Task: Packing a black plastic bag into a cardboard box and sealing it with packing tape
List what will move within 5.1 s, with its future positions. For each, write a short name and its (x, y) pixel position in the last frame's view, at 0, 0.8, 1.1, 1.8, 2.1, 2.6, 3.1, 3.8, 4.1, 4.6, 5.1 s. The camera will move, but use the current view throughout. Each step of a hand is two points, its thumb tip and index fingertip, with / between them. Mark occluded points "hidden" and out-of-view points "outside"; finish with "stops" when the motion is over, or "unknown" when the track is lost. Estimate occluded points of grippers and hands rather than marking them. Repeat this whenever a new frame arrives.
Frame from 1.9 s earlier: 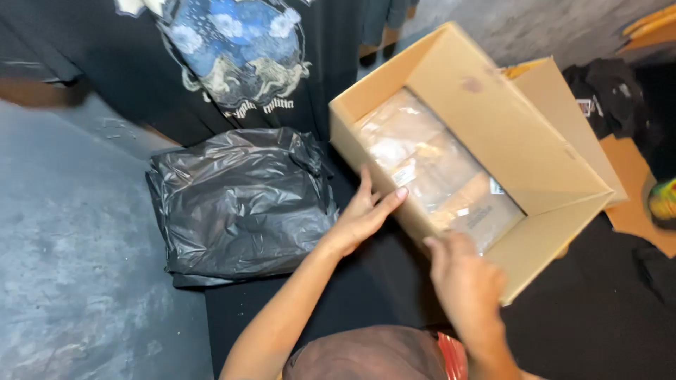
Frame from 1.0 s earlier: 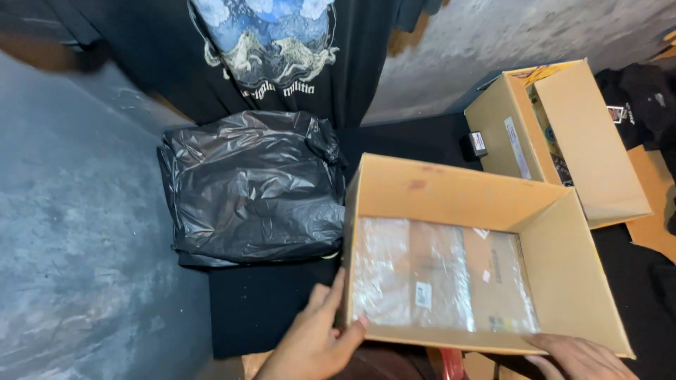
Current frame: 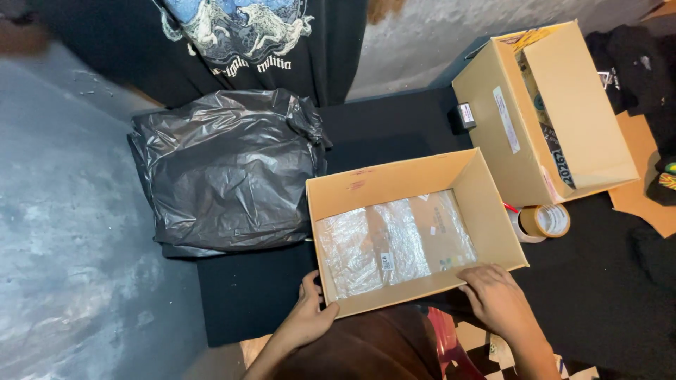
open cardboard box with yellow rim and plastic lining: (410, 234) (418, 230) (417, 227) (420, 234) (419, 234) (413, 225) (399, 218) (404, 215) (401, 217) (404, 221) (407, 224)
thin roll of clear tape: hidden hidden (300, 263) (279, 277) stops
left hand: (336, 303)/(321, 274) (315, 249)/(311, 244) (302, 279)/(304, 273) (274, 208)/(295, 204) (266, 192)/(278, 186) (246, 195)/(263, 188) (284, 232)/(266, 239) (321, 245)/(313, 237) (318, 251)/(310, 240) stops
right hand: (465, 288)/(460, 277) (410, 305)/(389, 292) (405, 301)/(386, 288) (409, 310)/(387, 295) (402, 310)/(383, 296) (383, 301)/(364, 281) (361, 297)/(353, 275) (395, 172)/(401, 152) (390, 184)/(401, 149) (384, 187)/(406, 146) (423, 174)/(403, 188)

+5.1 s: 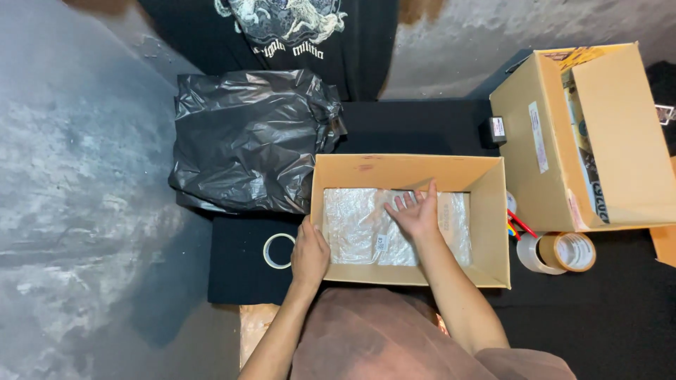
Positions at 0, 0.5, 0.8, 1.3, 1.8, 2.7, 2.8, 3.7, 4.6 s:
left hand: (315, 229)/(311, 217) (316, 230)/(312, 218) (319, 231)/(315, 218) (319, 226)/(315, 216) (319, 225)/(314, 217) (327, 244)/(318, 219) (329, 232)/(318, 220) (323, 314)/(321, 318) (341, 275)/(341, 265)
right hand: (435, 176)/(416, 190) (452, 157)/(437, 149) (396, 152)/(406, 137) (383, 214)/(383, 200) (375, 265)/(392, 269) (383, 241)/(395, 241) (386, 231)/(399, 227) (407, 333)/(413, 331) (408, 281)/(420, 271)

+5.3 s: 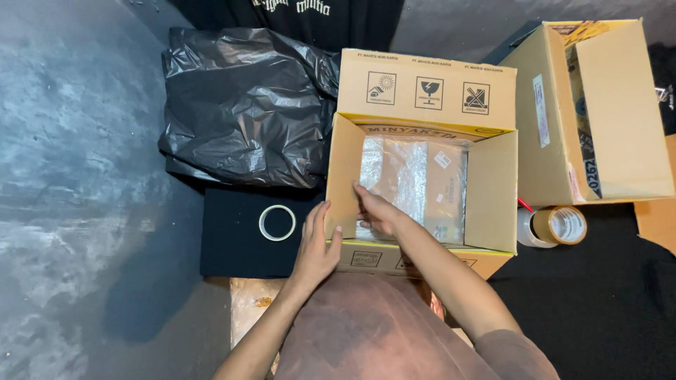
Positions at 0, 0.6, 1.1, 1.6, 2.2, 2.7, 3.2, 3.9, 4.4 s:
open cardboard box with yellow rim and plastic lining: (420, 183) (427, 179) (430, 182) (441, 185) (445, 182) (434, 174) (414, 160) stops
half-closed cardboard box with white label: (589, 114) (589, 114) (589, 114) (589, 114) (589, 114) (589, 114) (589, 114) (598, 103) (587, 111)
left hand: (337, 229)/(330, 202) (346, 257)/(325, 197) (298, 236)/(312, 210) (330, 227)/(305, 203) (343, 215)/(338, 192) (327, 190)/(332, 178) (332, 200)/(311, 183) stops
right hand: (352, 180)/(352, 201) (348, 206)/(341, 185) (324, 204)/(346, 176) (339, 205)/(352, 184) (348, 199)/(355, 178) (333, 180)/(343, 167) (361, 172)/(356, 162) (555, 132)/(566, 116) (538, 149)/(547, 144)

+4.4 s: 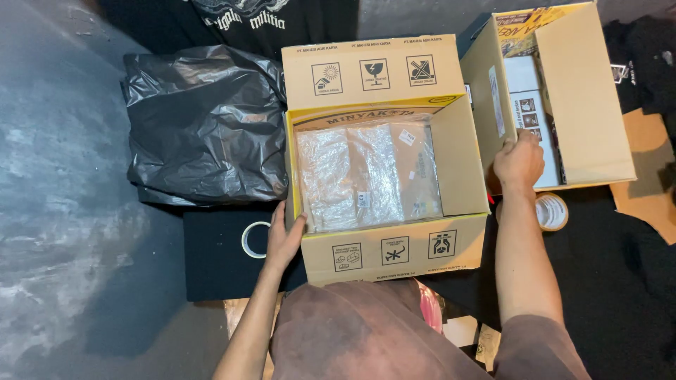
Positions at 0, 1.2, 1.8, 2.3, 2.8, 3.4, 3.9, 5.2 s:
black plastic bag package: (206, 123) (206, 123) (206, 123) (206, 123) (206, 123) (206, 123) (196, 137) (179, 122)
left hand: (306, 214)/(286, 202) (306, 217)/(286, 201) (298, 230)/(296, 205) (295, 239)/(302, 226) (308, 213)/(296, 195) (283, 210)/(281, 207) (237, 167)/(247, 183) (208, 178)/(213, 182)
right hand: (509, 141)/(517, 135) (407, 189)/(420, 187) (547, 155)/(550, 121) (518, 164)/(492, 165) (485, 160)/(481, 167) (483, 150)/(495, 134) (290, 219)/(284, 211) (266, 158)/(252, 180)

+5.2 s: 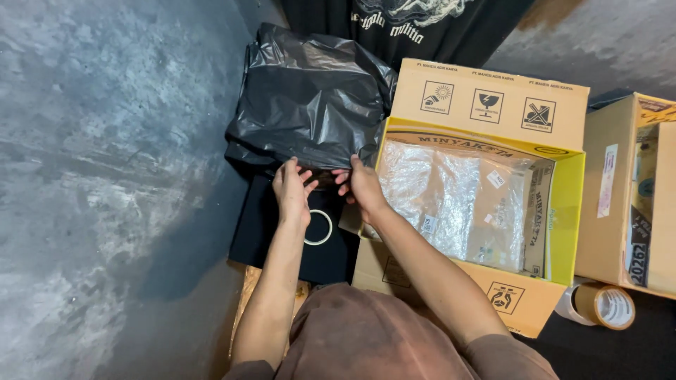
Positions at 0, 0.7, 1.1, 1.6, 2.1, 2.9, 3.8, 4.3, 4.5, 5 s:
black plastic bag package: (312, 102) (312, 100) (308, 116) (305, 163) (319, 172) (446, 172) (427, 194) (440, 192) (427, 198) (437, 187)
left hand: (297, 157)/(296, 161) (274, 115)/(300, 141) (285, 130)/(296, 136) (296, 196)/(308, 196) (268, 154)/(268, 144) (393, 177)/(382, 160) (382, 193)/(376, 189) (437, 185)/(443, 143) (425, 178)/(406, 149) (419, 218)/(435, 160)
right hand: (354, 157)/(333, 172) (344, 131)/(324, 158) (305, 182)/(303, 184) (314, 149)/(324, 158) (324, 149)/(335, 150) (499, 156)/(490, 147) (451, 175)/(455, 180) (447, 183)/(463, 150) (432, 178)/(443, 151) (448, 232)/(446, 173)

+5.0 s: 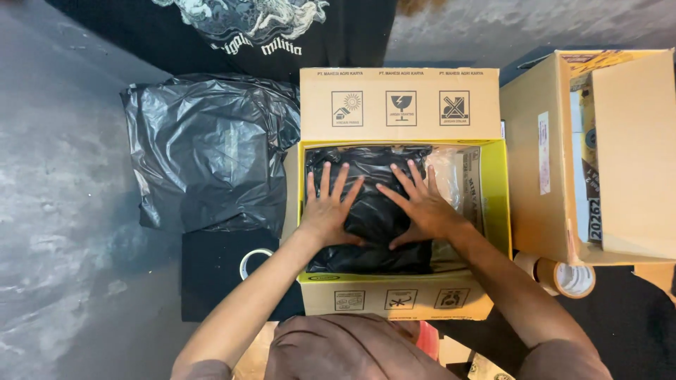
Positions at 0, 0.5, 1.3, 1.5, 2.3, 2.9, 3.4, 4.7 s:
black plastic bag package: (369, 209) (373, 211) (350, 227) stops
black plastic bag package: (211, 154) (211, 154) (211, 154) (211, 154) (216, 149) (195, 162) (205, 160) (472, 179)
left hand: (359, 244)/(361, 177) (345, 244)/(361, 183) (286, 222)/(288, 205) (220, 207)/(224, 208) (218, 170)/(226, 180) (184, 180)/(202, 181) (200, 167)/(213, 168) (402, 195)/(390, 184)
right hand: (392, 250)/(378, 188) (386, 242)/(368, 191) (341, 219)/(341, 210) (263, 229)/(255, 223) (257, 211)/(255, 213) (233, 180)/(240, 186) (219, 174)/(235, 180) (493, 174)/(516, 156)

